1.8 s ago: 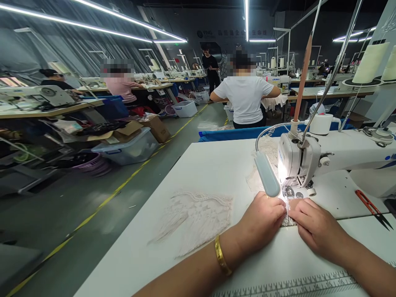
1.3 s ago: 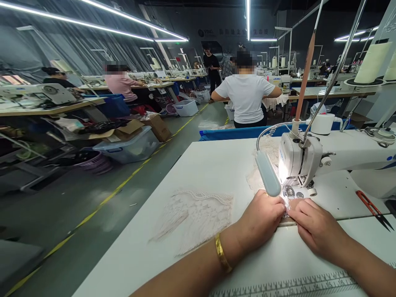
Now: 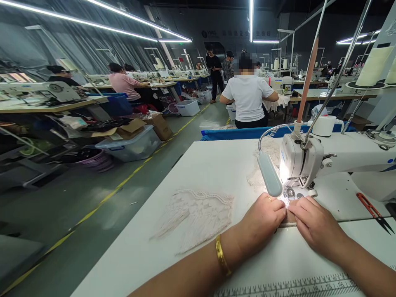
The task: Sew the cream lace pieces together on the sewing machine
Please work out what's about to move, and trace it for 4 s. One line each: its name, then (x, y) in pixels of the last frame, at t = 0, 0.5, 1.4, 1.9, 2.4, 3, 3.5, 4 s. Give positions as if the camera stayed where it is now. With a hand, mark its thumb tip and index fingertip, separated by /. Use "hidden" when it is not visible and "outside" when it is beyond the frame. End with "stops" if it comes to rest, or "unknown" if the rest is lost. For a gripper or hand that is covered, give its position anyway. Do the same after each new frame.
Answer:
cream lace piece: (287, 206) (285, 199) (259, 153) stops
left hand: (283, 213)/(283, 222) (283, 200)/(285, 209) (272, 164)/(270, 159) (235, 177)/(236, 175) (266, 197)/(263, 195) (272, 175)/(273, 180) (270, 178)/(274, 182) unknown
right hand: (302, 216)/(289, 215) (300, 207)/(288, 201) (300, 209)/(293, 203) (298, 210)/(292, 204) stops

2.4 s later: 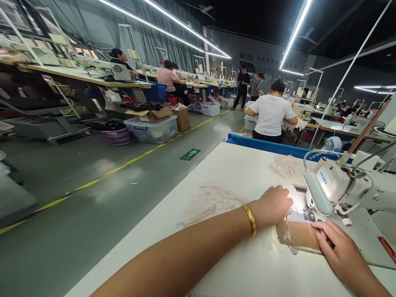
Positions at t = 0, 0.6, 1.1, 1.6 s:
left hand: (288, 212)/(284, 209) (294, 192)/(295, 198) (293, 194)/(296, 199) unknown

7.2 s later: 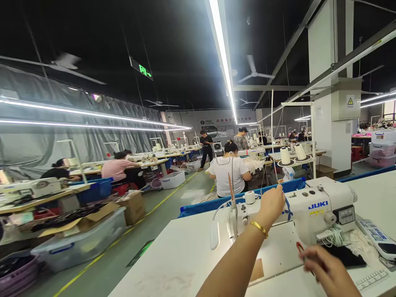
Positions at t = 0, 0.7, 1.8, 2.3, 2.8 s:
left hand: (281, 193)/(282, 195) (277, 184)/(275, 191) (265, 188)/(268, 196) (258, 183)/(263, 191) (266, 185)/(267, 193)
right hand: (307, 259)/(300, 259) (282, 196)/(275, 197) (269, 195)/(278, 196) (269, 202)/(277, 205) (280, 200)/(287, 200)

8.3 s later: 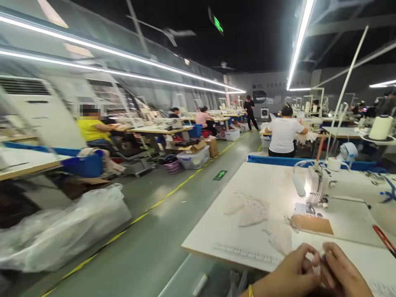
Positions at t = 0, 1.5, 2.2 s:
left hand: (323, 284)/(319, 258) (323, 259)/(319, 255) (325, 269)/(318, 261)

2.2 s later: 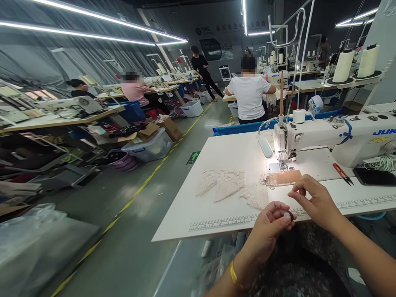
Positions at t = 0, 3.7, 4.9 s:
cream lace piece: (256, 196) (256, 196) (276, 183)
right hand: (290, 191)/(294, 198) (281, 204)/(274, 202) (287, 180)/(280, 183)

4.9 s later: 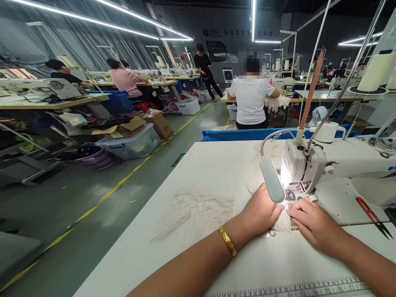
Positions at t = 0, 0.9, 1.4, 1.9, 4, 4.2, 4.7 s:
cream lace piece: (282, 219) (283, 221) (282, 226) (282, 226) (287, 215) (288, 215) (287, 211)
left hand: (282, 204)/(284, 203) (283, 208)/(284, 205) (282, 212)/(285, 210) (282, 212)/(284, 211) (281, 212)/(281, 221) (284, 216)/(283, 224) (286, 213)/(285, 220)

